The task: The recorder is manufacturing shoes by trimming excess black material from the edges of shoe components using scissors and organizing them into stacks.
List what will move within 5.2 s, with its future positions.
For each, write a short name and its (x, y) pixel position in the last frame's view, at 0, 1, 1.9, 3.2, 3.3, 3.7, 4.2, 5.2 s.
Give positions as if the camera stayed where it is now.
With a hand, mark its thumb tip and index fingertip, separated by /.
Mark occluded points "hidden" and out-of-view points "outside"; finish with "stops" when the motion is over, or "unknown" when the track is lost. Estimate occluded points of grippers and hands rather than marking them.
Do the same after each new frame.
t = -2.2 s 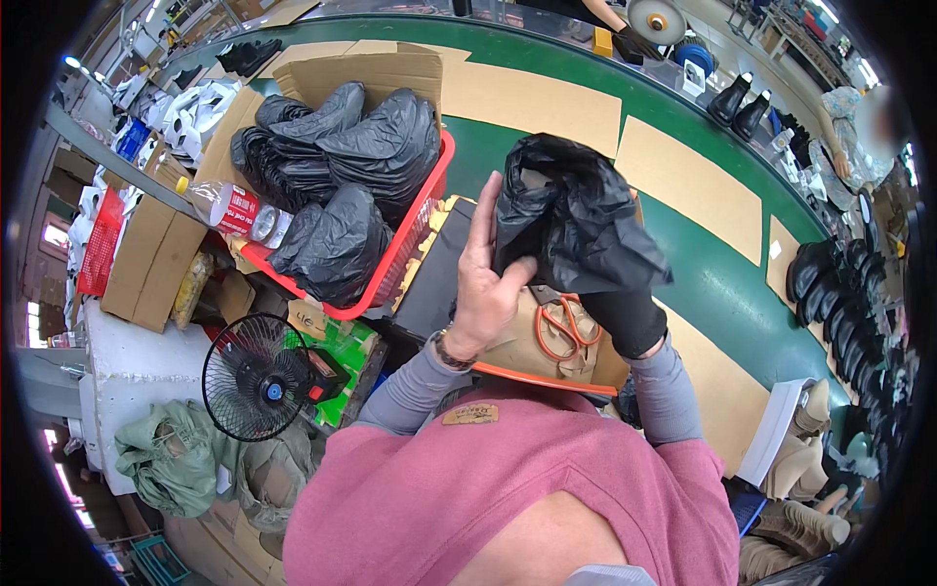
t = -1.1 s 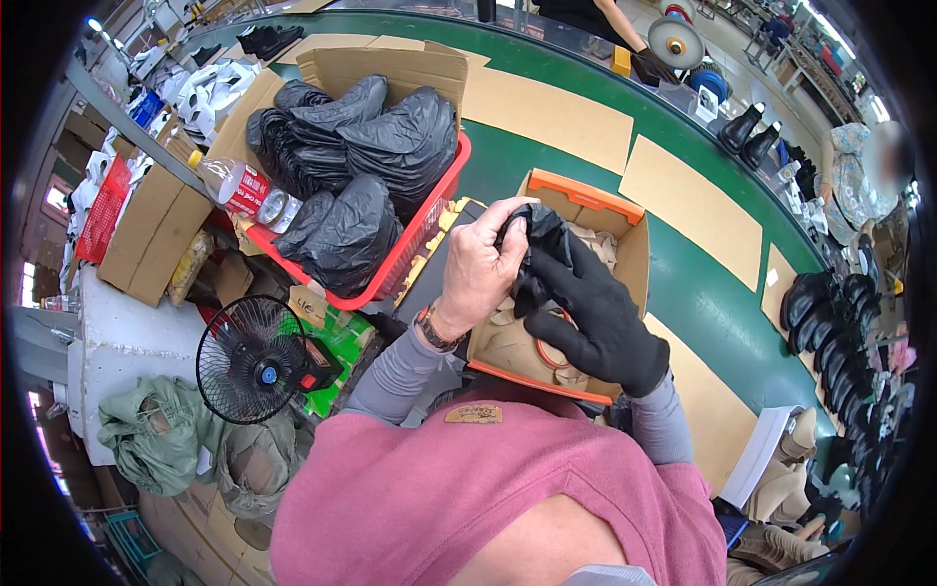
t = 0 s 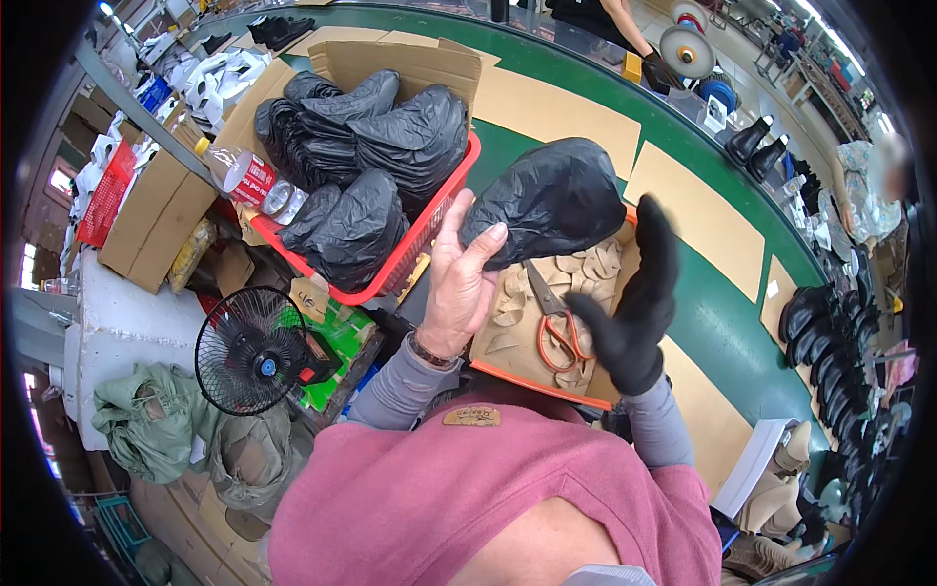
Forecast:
black plastic-wrapped shoe insert: (549, 202) (403, 181) (360, 211) (353, 220) stops
black plastic-wrapped shoe insert: hidden hidden hidden (635, 391) (635, 391) (635, 391) (647, 391) (671, 301)
left hand: (499, 227)/(484, 194) (355, 241)/(342, 206) (342, 238)/(324, 223) (592, 308)/(615, 277) (591, 319)/(614, 291) (596, 330)/(615, 305) (590, 336)/(608, 315) (649, 342)/(657, 260)
right hand: (576, 285)/(658, 206) (448, 185)/(435, 164) (380, 198)/(374, 165) (655, 397)/(647, 390) (650, 395)/(642, 389) (661, 391)/(664, 389) (659, 374)/(672, 373) (708, 329)/(727, 300)

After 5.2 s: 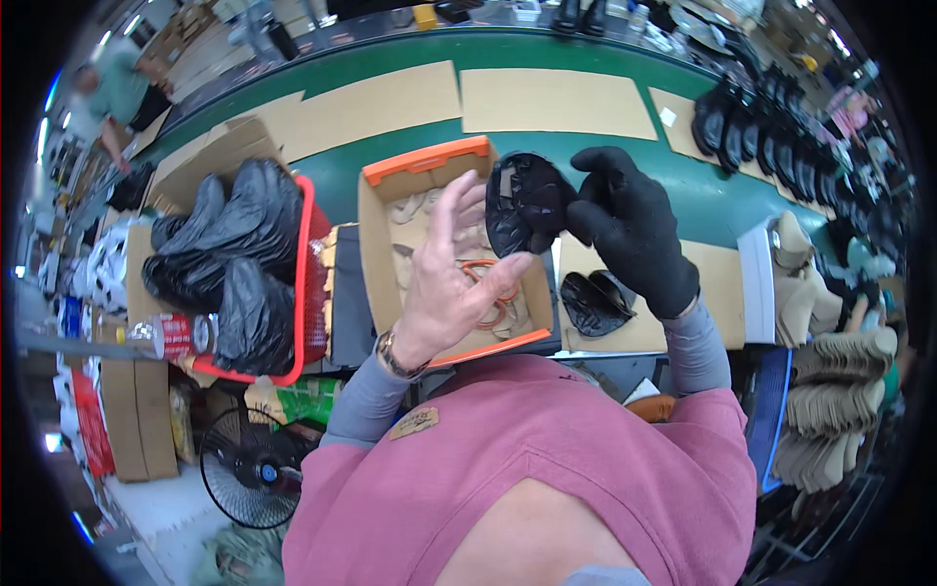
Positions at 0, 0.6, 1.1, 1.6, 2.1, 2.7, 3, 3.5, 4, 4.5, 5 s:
black plastic-wrapped shoe insert: (527, 202) (438, 242) (454, 270) (423, 270) (421, 263) (425, 259) (446, 258) (482, 316) (484, 331) (467, 292) (490, 332)
left hand: (520, 257)/(474, 178) (384, 238)/(343, 215) (438, 262)/(419, 230) (394, 256)/(375, 238) (396, 257)/(362, 225) (386, 251)/(364, 251) (402, 254)/(380, 249) (443, 313)/(421, 261) (431, 303)/(397, 263) (393, 286)/(374, 256) (435, 308)/(417, 291)
right hand: (585, 201)/(584, 162) (472, 218)/(458, 175) (479, 222)/(464, 190) (490, 273)/(458, 255) (523, 276)/(512, 272) (506, 251)/(482, 245) (523, 218)/(505, 196) (457, 240)/(451, 241) (469, 256)/(451, 244) (494, 251)/(482, 242) (495, 261)/(467, 250)

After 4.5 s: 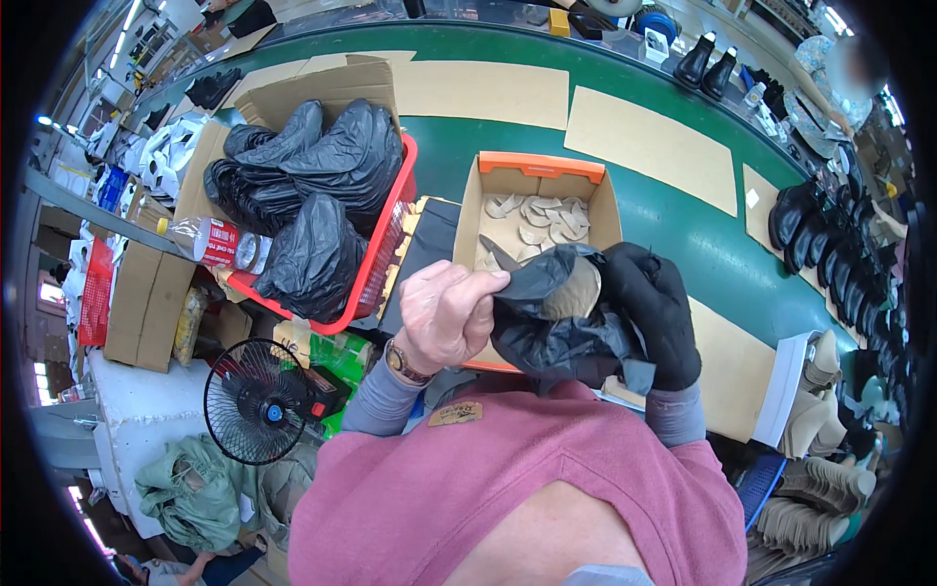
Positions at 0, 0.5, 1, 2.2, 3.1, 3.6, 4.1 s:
black plastic-wrapped shoe insert: (564, 315) (571, 359) (566, 364) (487, 251) (454, 261) (484, 270) (507, 289)
orange-handled scissors: (502, 259) (502, 259) (502, 259) hidden (544, 277) (601, 297) (592, 305)
left hand: (501, 287)/(506, 256) (533, 322)/(524, 300) (532, 348)/(542, 318) (510, 270)/(467, 233) (464, 272)/(428, 238) (495, 278)/(462, 237) (510, 297)/(483, 253)
right hand: (604, 287)/(591, 274) (608, 299)/(585, 280) (545, 316)/(530, 305) (532, 307)/(531, 264) (569, 319)/(570, 317) (618, 354)/(604, 325) (602, 384)/(610, 325)

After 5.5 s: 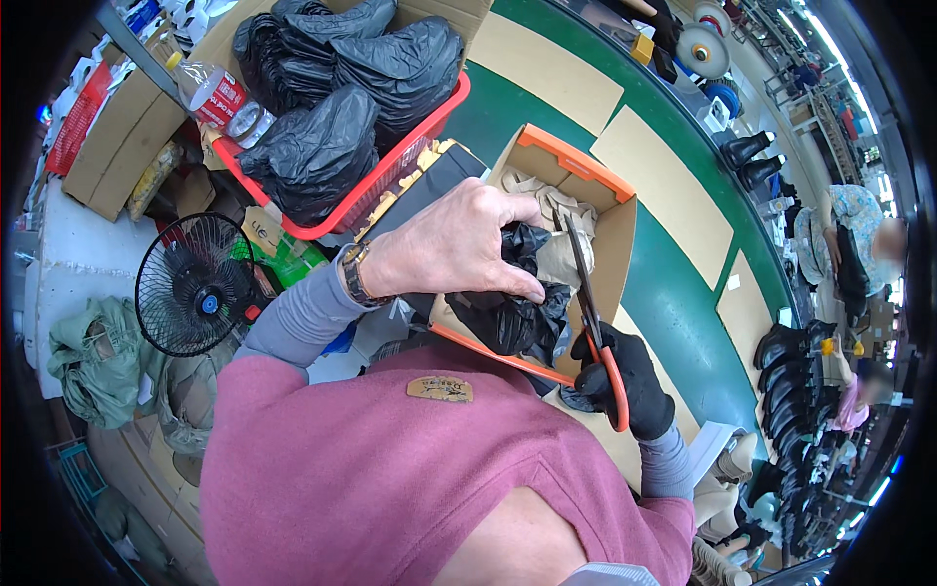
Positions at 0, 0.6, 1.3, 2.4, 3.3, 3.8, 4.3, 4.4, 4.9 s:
black plastic-wrapped shoe insert: (530, 286) (526, 294) (530, 298) (554, 249) (555, 294) (548, 297) (588, 235) (577, 236) (565, 252)
orange-handled scissors: (591, 322) (591, 323) (584, 323) (571, 331) hidden hidden (521, 297) stops
left hand: (535, 299)/(527, 242) (534, 312)/(528, 257) (536, 317)/(529, 261) (551, 262)/(572, 178) (555, 322)/(582, 176) (538, 270)/(574, 217) (530, 224)/(570, 182) (527, 227)/(571, 193) (575, 238)/(596, 200)
right hand: (576, 381)/(585, 359) (567, 398)/(573, 347) (550, 384)/(574, 357) (549, 321)/(557, 308) (544, 309)/(546, 256) (709, 254)/(683, 236) (567, 286)/(610, 210) (574, 279)/(601, 226) (574, 287)/(595, 246)

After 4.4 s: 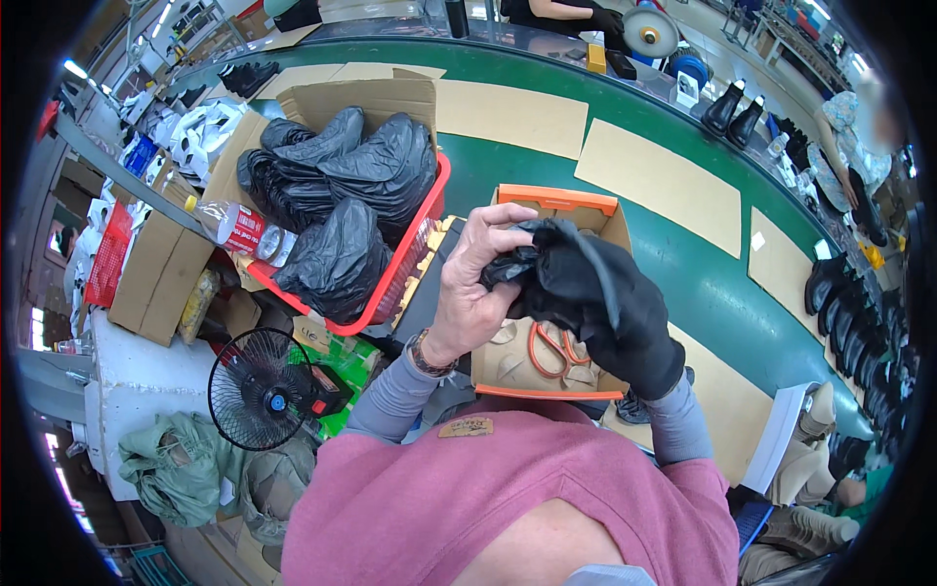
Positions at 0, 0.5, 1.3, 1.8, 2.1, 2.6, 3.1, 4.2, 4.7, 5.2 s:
black plastic-wrapped shoe insert: (556, 271) (552, 288) (537, 236) (408, 227) (313, 217) (331, 247) (339, 253) stops
black plastic-wrapped shoe insert: (632, 407) (632, 407) (632, 407) hidden hidden hidden hidden (683, 344) (538, 257) (538, 272)
left hand: (514, 277)/(533, 238) (549, 275)/(562, 234) (477, 262)/(504, 233) (382, 290)/(339, 258) (281, 244)/(272, 233) (324, 269)/(302, 256) (325, 274)/(298, 259) (638, 342)/(653, 286) (526, 260)/(512, 207) (518, 267)/(517, 248)
right hand: (563, 308)/(561, 258) (571, 314)/(571, 274) (525, 319)/(516, 299) (437, 234)/(434, 190) (317, 186)/(327, 144) (332, 219)/(345, 189) (357, 231)/(374, 175) (725, 346)/(712, 331) (614, 309)/(627, 262) (563, 312)/(555, 263)

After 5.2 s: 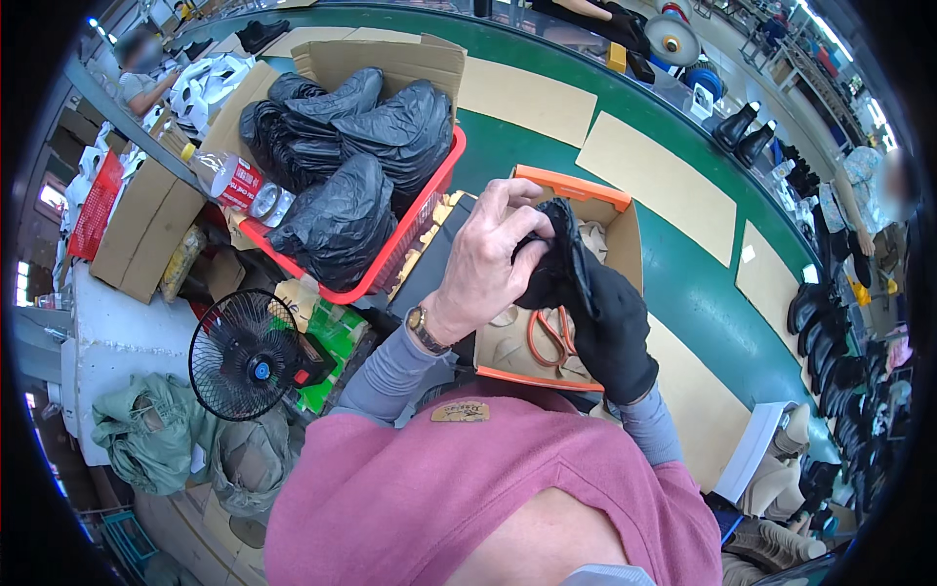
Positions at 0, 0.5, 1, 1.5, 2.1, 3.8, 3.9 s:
black plastic-wrapped shoe insert: (556, 256) (555, 257) (533, 282) (612, 270) (563, 246) (567, 314) (567, 317)
left hand: (537, 249)/(542, 228) (542, 233)/(535, 197) (526, 212)/(521, 197) (622, 293)/(603, 215) (586, 265)/(614, 211) (563, 298)/(562, 274) (563, 299)/(563, 277)
right hand: (576, 299)/(577, 249) (573, 291)/(574, 261) (560, 319)/(557, 293) (613, 267)/(623, 245) (629, 267)/(633, 227) (605, 306)/(603, 291) (600, 308)/(601, 294)

